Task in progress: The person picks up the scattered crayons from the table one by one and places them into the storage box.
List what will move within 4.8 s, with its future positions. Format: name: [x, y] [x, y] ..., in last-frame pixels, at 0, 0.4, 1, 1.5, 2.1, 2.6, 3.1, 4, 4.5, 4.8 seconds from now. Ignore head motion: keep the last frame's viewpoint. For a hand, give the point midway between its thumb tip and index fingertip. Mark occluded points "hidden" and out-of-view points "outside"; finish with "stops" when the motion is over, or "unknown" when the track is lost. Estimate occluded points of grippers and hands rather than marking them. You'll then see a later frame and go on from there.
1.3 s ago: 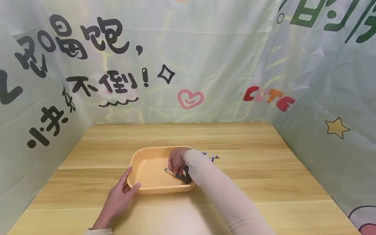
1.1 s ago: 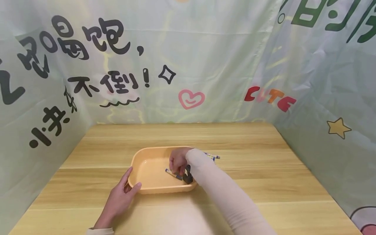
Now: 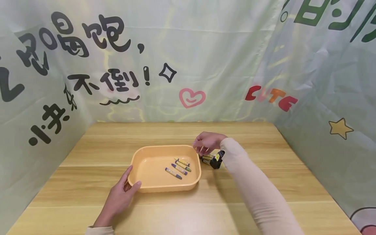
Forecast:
purple-gray crayon with yellow wrapper: [212, 155] [212, 155] [212, 155] [210, 154] [211, 153] [213, 148] [209, 144] [199, 141] [191, 140] [185, 143]
right hand: [197, 148] [212, 151] [219, 157] [220, 158] [220, 157] [220, 153] [216, 149] [204, 145] [196, 144] [189, 146]

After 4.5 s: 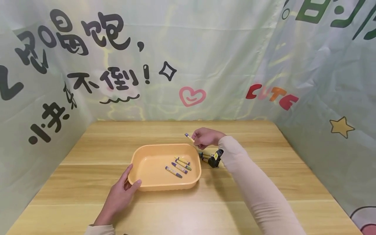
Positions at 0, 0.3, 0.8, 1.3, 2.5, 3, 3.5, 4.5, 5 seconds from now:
purple-gray crayon with yellow wrapper: [191, 139] [185, 142] [177, 147] [171, 156] [171, 166] stops
right hand: [196, 143] [189, 145] [182, 151] [176, 161] [175, 166] [179, 156] [192, 144] [213, 155] [213, 156]

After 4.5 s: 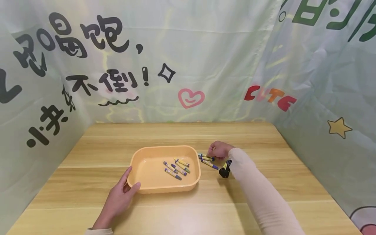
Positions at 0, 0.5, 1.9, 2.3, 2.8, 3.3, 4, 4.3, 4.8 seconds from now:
light blue crayon with yellow wrapper: [206, 157] [206, 156] [206, 144] [205, 143] [199, 140] [191, 141] [182, 147] [175, 152] [168, 159]
right hand: [212, 156] [213, 157] [210, 147] [207, 144] [202, 143] [194, 144] [185, 150] [179, 154] [171, 162]

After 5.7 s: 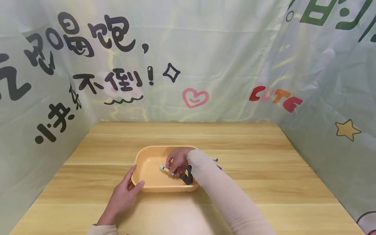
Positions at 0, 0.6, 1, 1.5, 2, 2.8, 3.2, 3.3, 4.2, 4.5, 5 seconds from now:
dark gray crayon with yellow wrapper: [210, 158] [210, 158] [210, 158] [210, 158] [210, 158] [210, 158] [211, 155] [211, 154] [212, 147] [210, 145] [208, 143]
right hand: [172, 173] [172, 173] [175, 164] [186, 151] [204, 147] [214, 158] [217, 157] [218, 156] [214, 147] [213, 146] [210, 144]

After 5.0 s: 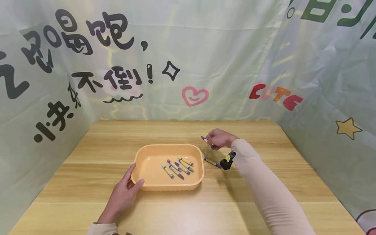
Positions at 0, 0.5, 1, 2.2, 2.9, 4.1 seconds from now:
dark gray crayon with yellow wrapper: [207, 142] [201, 142] [193, 144] [178, 159] [176, 162] [176, 164]
right hand: [209, 142] [204, 143] [195, 145] [181, 161] [178, 163] [184, 149]

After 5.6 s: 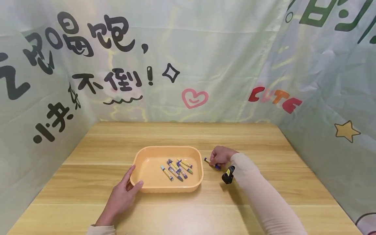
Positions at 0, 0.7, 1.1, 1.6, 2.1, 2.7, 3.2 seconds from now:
dark blue crayon with yellow wrapper: [212, 164] [210, 155] [207, 149] [200, 146] [187, 149] [171, 161] [169, 167]
right hand: [214, 165] [212, 155] [208, 148] [200, 145] [187, 149] [171, 161] [169, 166]

